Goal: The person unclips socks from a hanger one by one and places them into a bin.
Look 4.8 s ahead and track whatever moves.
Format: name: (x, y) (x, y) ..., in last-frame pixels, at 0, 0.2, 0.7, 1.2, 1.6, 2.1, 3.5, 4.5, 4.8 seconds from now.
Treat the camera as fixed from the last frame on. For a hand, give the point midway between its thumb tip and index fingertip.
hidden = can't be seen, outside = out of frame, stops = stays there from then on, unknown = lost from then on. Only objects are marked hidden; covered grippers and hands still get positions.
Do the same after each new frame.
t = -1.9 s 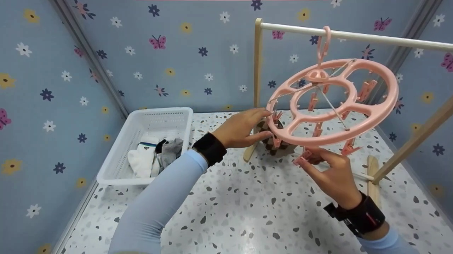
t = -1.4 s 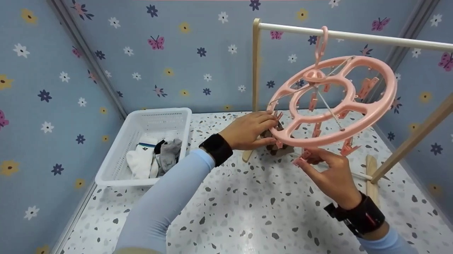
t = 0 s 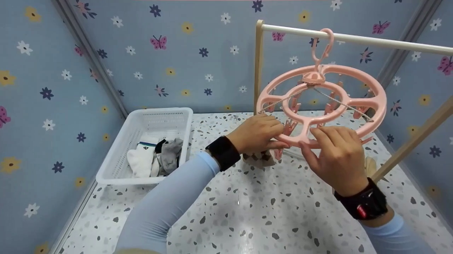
left hand: (277, 139) (280, 139) (286, 132) (264, 99) (266, 110) (266, 124) (275, 125) (274, 121) (262, 116)
right hand: (302, 134) (307, 138) (318, 139) (335, 138) (344, 134) (351, 127) (290, 151) (283, 140) (284, 142)

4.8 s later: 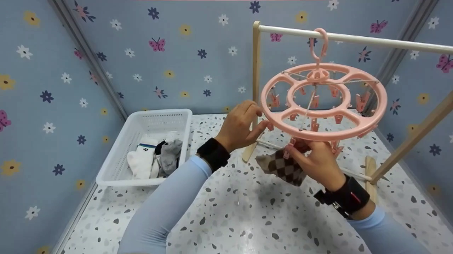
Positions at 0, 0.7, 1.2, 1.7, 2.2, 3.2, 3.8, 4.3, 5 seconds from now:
brown argyle sock: (282, 167) (285, 166) (288, 165) (288, 166) (282, 168) (212, 139) (164, 127) (143, 131) (153, 152)
left hand: (260, 116) (275, 154) (278, 157) (276, 157) (264, 162) (191, 136) (146, 125) (126, 127) (141, 154)

